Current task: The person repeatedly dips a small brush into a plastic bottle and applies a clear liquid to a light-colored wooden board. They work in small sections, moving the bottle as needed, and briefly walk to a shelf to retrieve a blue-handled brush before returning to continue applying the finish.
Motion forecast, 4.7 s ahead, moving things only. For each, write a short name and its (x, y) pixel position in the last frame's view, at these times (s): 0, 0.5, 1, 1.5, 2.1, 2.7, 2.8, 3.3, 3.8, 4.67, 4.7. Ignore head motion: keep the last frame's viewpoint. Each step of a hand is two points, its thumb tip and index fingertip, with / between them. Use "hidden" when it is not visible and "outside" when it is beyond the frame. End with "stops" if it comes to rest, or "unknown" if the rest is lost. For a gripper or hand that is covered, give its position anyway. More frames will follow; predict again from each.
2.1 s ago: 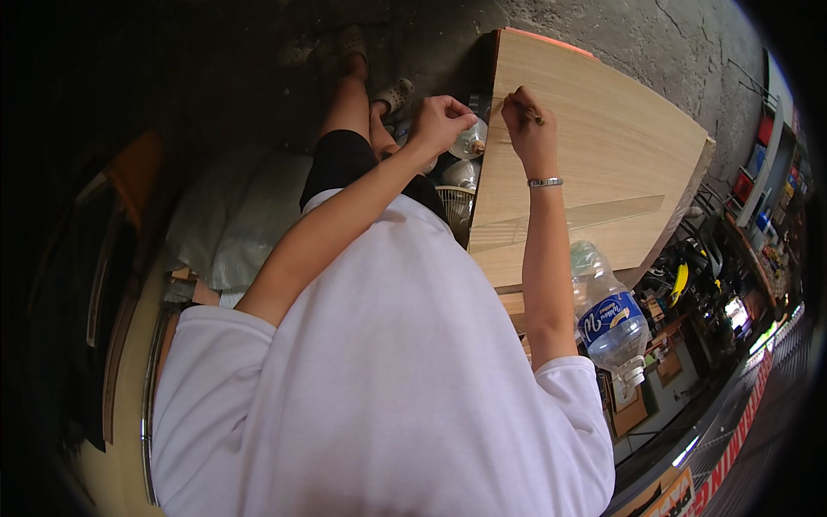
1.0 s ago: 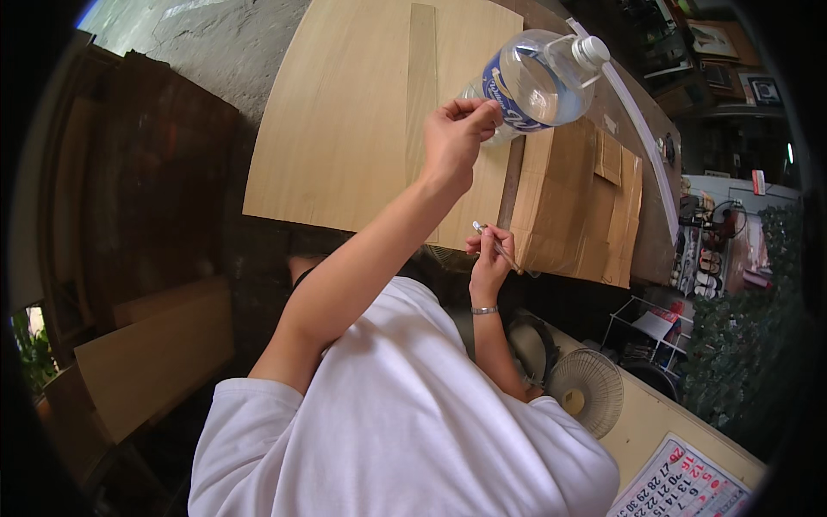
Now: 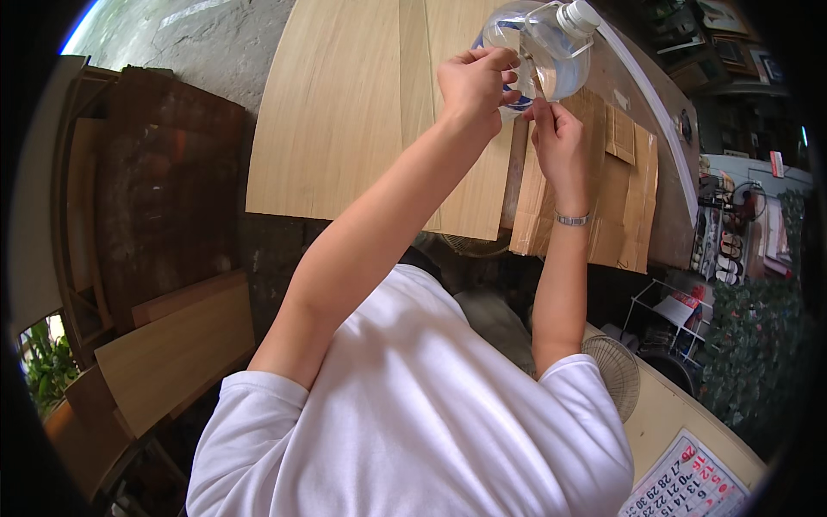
metal pen-style glass cutter: (535, 78) (556, 126) (545, 196) (508, 206) (459, 220) (474, 210) (470, 205) (428, 189) (378, 177) (315, 188) (314, 189)
long clear glass strips: (416, 80) (416, 80) (416, 80) (416, 80) (416, 80) (407, 120) (396, 117) (352, 119) (344, 117) (355, 107) (355, 107)
left hand: (513, 54)/(508, 56) (531, 54)/(524, 53) (364, 217)/(360, 223) (418, 227)/(416, 232) (409, 237)/(406, 236) (404, 231)/(399, 230) (395, 230)/(388, 232) (312, 232)/(307, 233) (327, 232)/(323, 233) (330, 209)/(329, 210) (330, 209)/(330, 210)
right hand: (538, 98)/(529, 122) (555, 143)/(537, 161) (548, 189)/(526, 203) (512, 195)/(488, 198) (448, 221)/(444, 223) (481, 191)/(455, 205) (473, 187)/(449, 201) (402, 190)/(405, 184) (356, 184)/(357, 177) (309, 202)/(311, 196) (309, 203)/(310, 197)

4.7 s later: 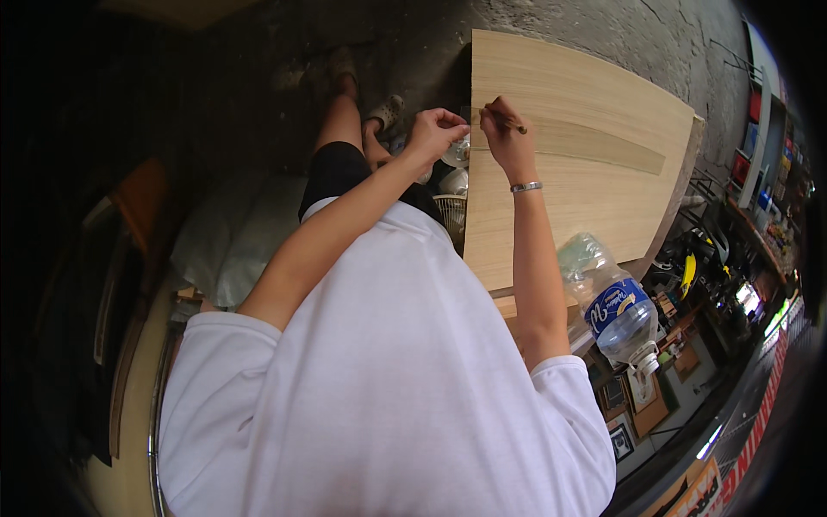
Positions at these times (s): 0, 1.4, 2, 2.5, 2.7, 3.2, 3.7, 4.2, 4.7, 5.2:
metal pen-style glass cutter: (505, 120) (528, 131) (529, 125) (523, 128) (519, 127) (504, 114) (512, 156) (527, 128) (525, 127) (519, 127)
long clear glass strips: (569, 140) (568, 137) (572, 134) (573, 133) (570, 131) (568, 133) (566, 131) (560, 132) (553, 131) (562, 133)
left hand: (469, 128)/(464, 124) (452, 128)/(448, 124) (455, 121)/(450, 117) (471, 122)/(464, 117) (466, 122)/(457, 114) (465, 123)/(461, 120) (464, 120)/(458, 116) (447, 124)/(442, 121) (427, 121)/(422, 119) (466, 125)/(454, 121)
right hand: (484, 111)/(493, 112) (515, 111)/(513, 112) (516, 106)/(514, 106) (507, 111)/(508, 111) (500, 111)/(502, 113) (481, 104)/(489, 106) (496, 138)/(496, 145) (514, 111)/(512, 112) (513, 110)/(510, 111) (502, 110)/(501, 111)

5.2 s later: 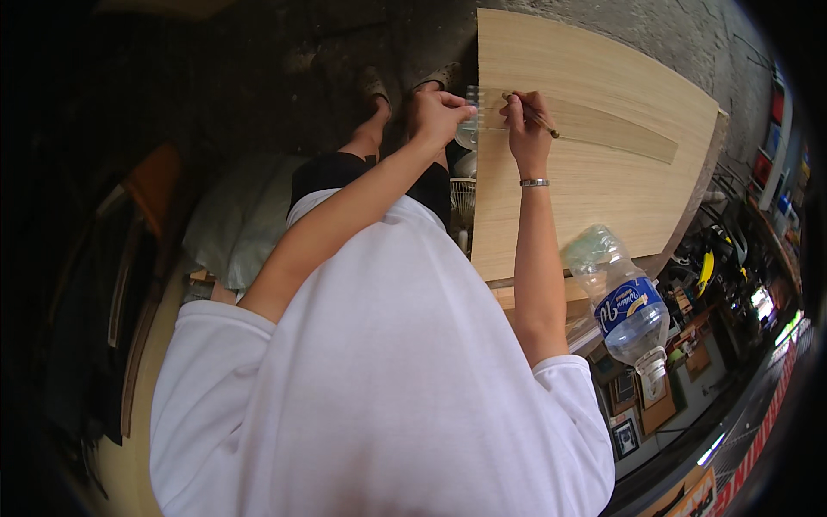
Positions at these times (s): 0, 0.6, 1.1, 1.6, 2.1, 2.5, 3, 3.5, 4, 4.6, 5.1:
metal pen-style glass cutter: (531, 115) (515, 104) (539, 119) (529, 116) (513, 102) (544, 123) (540, 115) (517, 103) (541, 146) (540, 116) (522, 100)
left hand: (475, 112)/(463, 107) (478, 111)/(471, 106) (448, 109)/(444, 106) (467, 111)/(459, 107) (474, 110)/(467, 104) (453, 112)/(449, 107) (462, 109)/(454, 102) (477, 112)/(467, 105) (467, 111)/(462, 104) (463, 108)/(456, 103) (477, 109)/(465, 100)
right hand: (512, 97)/(512, 97) (497, 96)/(505, 99) (526, 100)/(523, 100) (510, 98)/(510, 100) (492, 95)/(501, 96) (525, 105)/(523, 107) (526, 96)/(522, 97) (496, 91)/(504, 94) (523, 126)/(523, 126) (525, 97)/(523, 99) (499, 88)/(508, 91)

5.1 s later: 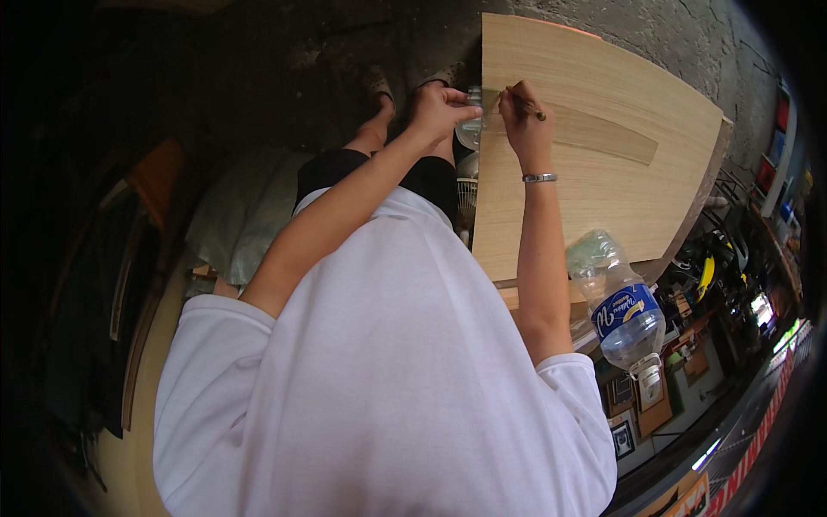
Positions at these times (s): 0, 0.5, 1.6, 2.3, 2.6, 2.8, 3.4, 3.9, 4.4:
metal pen-style glass cutter: (526, 106) (518, 181) (540, 161) (585, 328) (588, 355) (591, 344) (597, 297) (589, 230) (572, 193)
long clear glass strips: (570, 127) (568, 126) (555, 117) (576, 122) (576, 122) (576, 122) (576, 122) (566, 124) (561, 101)
small clear glass pieces: hidden hidden (464, 115) (615, 311) (624, 350) (630, 346) hidden hidden hidden
left hand: (481, 113)/(470, 104) (477, 112)/(471, 104) (453, 104)/(456, 99) (619, 271)/(620, 245) (590, 216)/(582, 203) (580, 206)/(572, 196) (431, 78)/(420, 73) (475, 111)/(467, 106) (460, 99)/(453, 96)
right hand: (503, 93)/(512, 97) (501, 159)/(501, 161) (519, 141)/(517, 128) (606, 316)/(600, 317) (613, 356)/(607, 352) (621, 358)/(618, 346) (610, 327)/(602, 285) (586, 211)/(594, 208) (561, 166)/(569, 157)

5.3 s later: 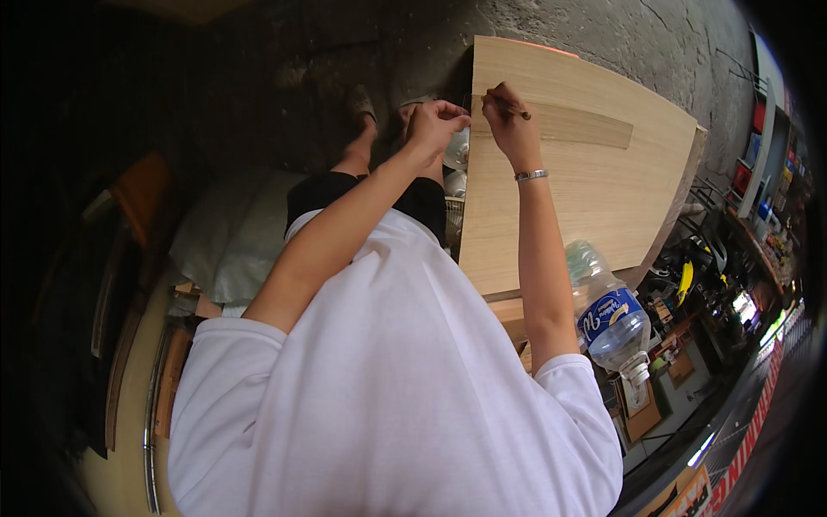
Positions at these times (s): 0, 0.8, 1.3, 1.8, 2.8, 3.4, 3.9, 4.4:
metal pen-style glass cutter: (509, 107) (534, 130) (529, 119) (507, 111) (559, 128) (634, 158) (626, 157) (531, 121)
long clear glass strips: (553, 121) (554, 127) (547, 124) (552, 124) (544, 124) (545, 126) (536, 126) (545, 125)
left hand: (471, 120)/(467, 114) (460, 123)/(457, 118) (455, 123)/(450, 118) (466, 122)/(458, 118) (456, 116)/(451, 113) (462, 119)/(459, 116) (453, 121)/(448, 118) (460, 120)/(453, 116)
right hand: (487, 98)/(493, 99) (517, 114)/(513, 115) (515, 102)/(512, 101) (484, 100)/(492, 102) (551, 108)/(546, 109) (634, 142)/(634, 146) (627, 141)/(626, 145) (511, 108)/(514, 111)

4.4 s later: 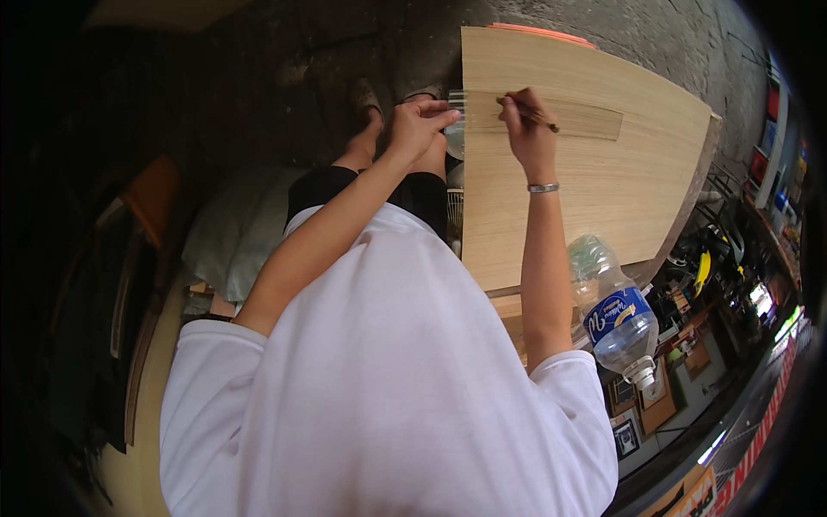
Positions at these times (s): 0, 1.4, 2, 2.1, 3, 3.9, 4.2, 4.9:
metal pen-style glass cutter: (529, 114) (546, 122) (514, 110) (510, 107) (539, 122) (517, 111) (509, 103) (542, 126)
long clear glass strips: (548, 115) (538, 120) (544, 117) (545, 118) (533, 117) (543, 115) (542, 114) (514, 118)
left hand: (455, 115)/(449, 110) (429, 116)/(426, 112) (461, 118)/(452, 113) (462, 119)/(453, 113) (449, 117)/(443, 114) (465, 114)/(457, 108) (465, 114)/(457, 110) (443, 119)/(437, 114)
right hand: (506, 101)/(510, 104) (533, 102)/(530, 104) (493, 96)/(496, 99) (488, 95)/(493, 97) (527, 104)/(522, 105) (496, 98)/(499, 100) (485, 94)/(494, 96) (526, 109)/(522, 108)

